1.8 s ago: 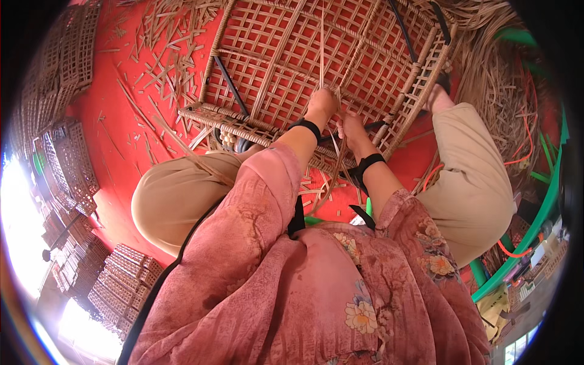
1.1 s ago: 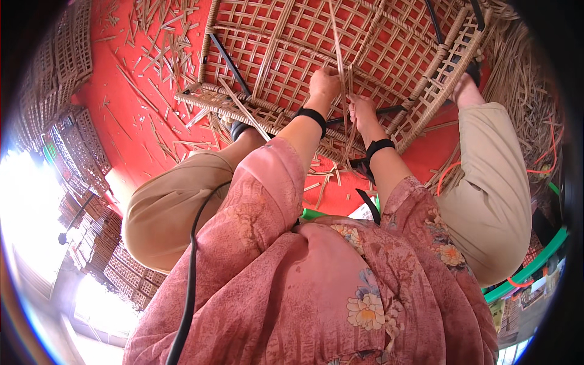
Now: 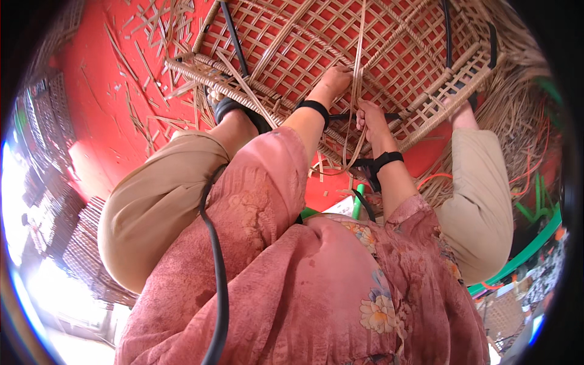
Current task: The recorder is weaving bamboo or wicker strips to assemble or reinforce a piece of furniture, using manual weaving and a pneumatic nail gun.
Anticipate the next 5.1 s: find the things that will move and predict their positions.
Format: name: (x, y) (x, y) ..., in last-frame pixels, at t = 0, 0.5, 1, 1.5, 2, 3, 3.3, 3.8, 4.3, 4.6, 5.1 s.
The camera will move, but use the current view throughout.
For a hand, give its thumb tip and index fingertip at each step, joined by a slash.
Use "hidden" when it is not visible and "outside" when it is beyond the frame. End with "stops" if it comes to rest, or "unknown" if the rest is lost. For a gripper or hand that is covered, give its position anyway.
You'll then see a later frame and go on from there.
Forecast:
long tan wicker weaving strip: (350, 128) (361, 114) (365, 99) (363, 74) (350, 82) (421, 137) (342, 31) (264, 48) (235, 111) (213, 107) (320, 99)
left hand: (353, 78)/(353, 72) (364, 79)/(354, 79) (360, 79)/(354, 80) (358, 80)/(354, 78) (347, 43)/(348, 53) (322, 59)/(331, 58) (339, 75)/(340, 68) (312, 33)/(330, 58) (152, 52)/(159, 79) (99, 63)/(121, 72) (312, 87)/(313, 77)
right hand: (360, 99)/(358, 105) (362, 97)/(358, 103) (368, 72)/(369, 75) (358, 71)/(362, 71) (358, 68)/(360, 70) (357, 74)/(361, 76) (351, 72)/(353, 69) (349, 72)/(355, 73) (355, 74)/(357, 75) (349, 74)/(355, 75) (347, 71)/(350, 72)

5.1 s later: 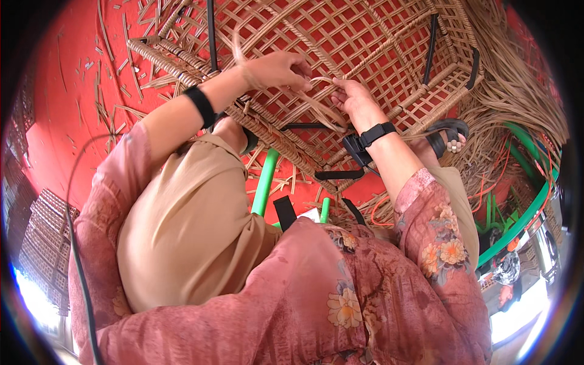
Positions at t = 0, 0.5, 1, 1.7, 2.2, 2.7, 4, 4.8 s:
long tan wicker weaving strip: (306, 99) (308, 99) (302, 53) (300, 50) (335, 128) (406, 88) (405, 79) (375, 82)
left hand: (310, 84)/(309, 75) (329, 85)/(321, 77) (322, 82)/(320, 82) (316, 95)/(320, 86) (326, 77)/(324, 80) (322, 76)/(321, 82) (296, 92)/(312, 89) (318, 81)/(315, 87)
right hand: (334, 79)/(336, 80) (335, 78)/(335, 79) (370, 165)/(365, 147) (372, 178)/(383, 162) (409, 182)/(412, 182) (538, 160)/(545, 161) (466, 59)/(462, 58) (351, 86)/(349, 85)

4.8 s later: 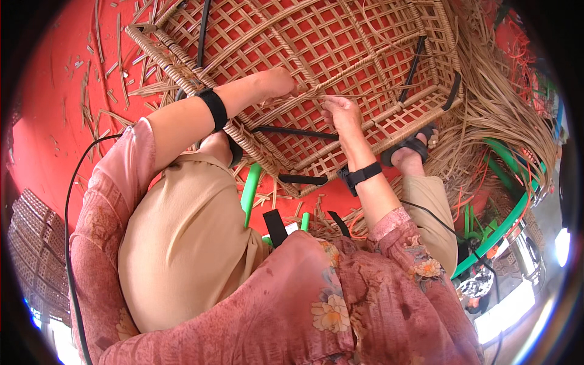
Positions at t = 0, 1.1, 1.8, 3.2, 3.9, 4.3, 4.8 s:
long tan wicker weaving strip: (351, 96) (312, 93) (312, 102) (314, 130) (304, 160) (297, 146) (315, 137)
left hand: (294, 93)/(291, 98) (301, 100)/(301, 94) (310, 102)/(309, 103) (337, 193)/(313, 196) (302, 105)/(312, 102) (294, 96)/(299, 98) (324, 193)/(302, 192)
right hand: (327, 99)/(326, 98) (319, 92)/(317, 99) (318, 105)/(315, 107) (307, 105)/(309, 105) (308, 105)/(306, 110) (299, 102)/(297, 107) (301, 102)/(300, 102)

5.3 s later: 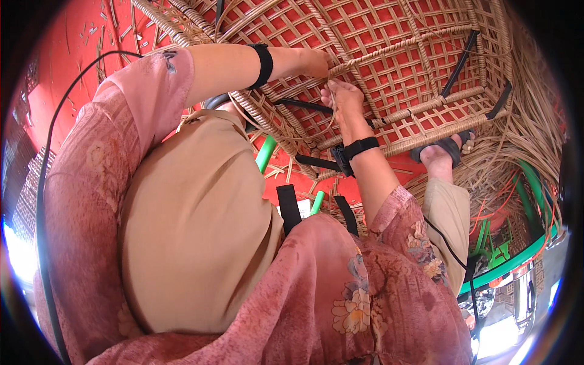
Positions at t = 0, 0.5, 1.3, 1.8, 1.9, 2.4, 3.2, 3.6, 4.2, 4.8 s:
long tan wicker weaving strip: (328, 123) (324, 121) (302, 95) (347, 148) (340, 131) (330, 148) (320, 136) (323, 139) (317, 144) (296, 141)
left hand: (327, 77)/(331, 72) (322, 74)/(332, 70) (312, 93)/(309, 87) (334, 99)/(324, 97) (319, 71)/(320, 64) (317, 79)/(324, 71) (309, 73)/(318, 72) (307, 131)/(299, 122) (312, 81)/(315, 77) (310, 75)/(323, 70)
right hand: (329, 81)/(330, 80) (323, 82)/(324, 86) (330, 69)/(327, 76) (327, 80)/(328, 83) (326, 81)/(324, 82) (324, 84)/(323, 82) (318, 81)/(320, 79) (317, 73)/(318, 83) (323, 84)/(325, 79) (316, 83)/(326, 70)

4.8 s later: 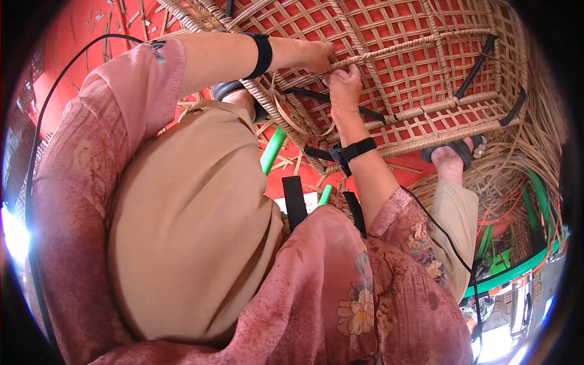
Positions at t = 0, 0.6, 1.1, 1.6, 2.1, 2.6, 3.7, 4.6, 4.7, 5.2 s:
long tan wicker weaving strip: (306, 133) (336, 111) (322, 161) (315, 165) (304, 156) (315, 129) (311, 119) (312, 100) (312, 125) (316, 156)
left hand: (323, 66)/(337, 62) (319, 189)/(310, 174) (323, 76)/(331, 68) (320, 78)/(331, 70) (320, 74)/(328, 68) (310, 122)/(306, 111) (311, 67)/(322, 65) (301, 67)/(305, 62) (296, 79)/(298, 75) (315, 125)/(303, 122)
right hand: (329, 75)/(340, 62) (324, 70)/(332, 63) (329, 77)/(327, 74) (326, 77)/(328, 83) (329, 73)/(327, 71) (322, 67)/(325, 64) (321, 71)/(324, 65) (326, 65)/(324, 65) (320, 60)/(322, 65) (311, 75)/(314, 71)

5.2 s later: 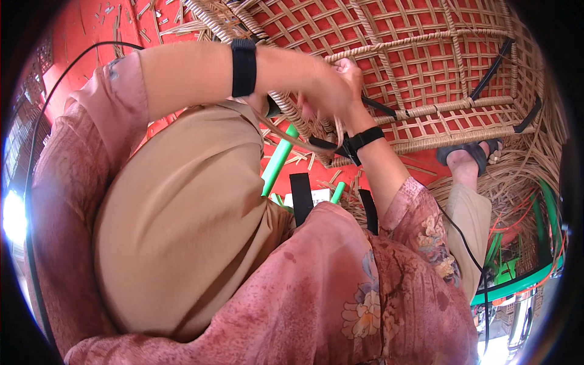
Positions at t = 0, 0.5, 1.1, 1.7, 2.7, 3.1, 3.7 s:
long tan wicker weaving strip: (324, 151) (320, 123) (307, 90) (319, 114) (311, 116) (313, 110) (319, 96)
left hand: (323, 119)/(312, 116) (323, 70)/(333, 60) (316, 56)/(325, 57) (307, 94)/(304, 90) (314, 66)/(318, 62) (316, 67)/(319, 62) (317, 59)/(318, 59)
right hand: (322, 69)/(326, 64) (326, 67)/(333, 68) (321, 64)/(327, 53) (319, 59)/(323, 63) (314, 71)/(316, 74) (320, 72)/(325, 74) (313, 71)/(317, 64)

